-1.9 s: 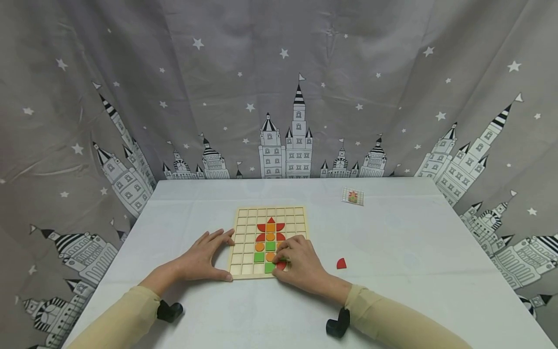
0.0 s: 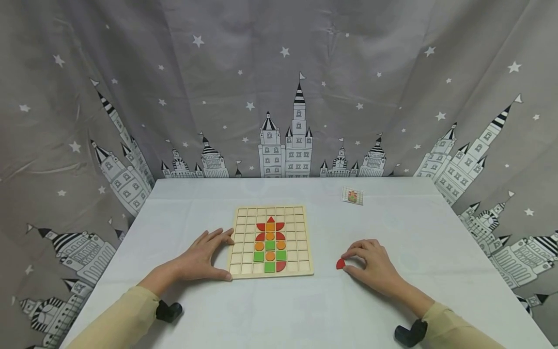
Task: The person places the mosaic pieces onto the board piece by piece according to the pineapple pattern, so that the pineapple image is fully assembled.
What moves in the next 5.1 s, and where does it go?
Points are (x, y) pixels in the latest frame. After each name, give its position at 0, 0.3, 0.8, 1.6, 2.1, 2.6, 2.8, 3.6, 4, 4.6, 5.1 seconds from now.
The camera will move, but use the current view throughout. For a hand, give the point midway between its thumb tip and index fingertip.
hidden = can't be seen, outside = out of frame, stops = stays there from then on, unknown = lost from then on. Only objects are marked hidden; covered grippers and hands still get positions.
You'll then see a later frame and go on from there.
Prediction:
red quarter-circle mosaic tile: (341, 264) (340, 263) (338, 263) (342, 257) (338, 256) (337, 257) (337, 257) (335, 257) (324, 254) (264, 267) (259, 266)
right hand: (332, 262) (332, 260) (330, 260) (326, 257) (329, 259) (330, 257) (330, 258) (329, 259) (317, 256) (257, 267) (252, 267)

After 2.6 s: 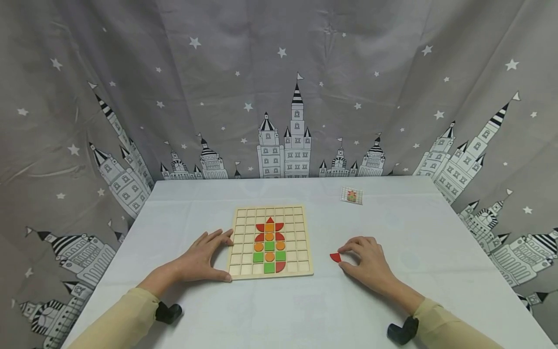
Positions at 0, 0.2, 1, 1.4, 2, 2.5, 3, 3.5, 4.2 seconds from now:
red quarter-circle mosaic tile: (336, 257) (336, 257) (334, 257) (324, 254) (263, 268) (258, 266) stops
right hand: (329, 257) (329, 258) (328, 259) (316, 257) (257, 268) (252, 267) stops

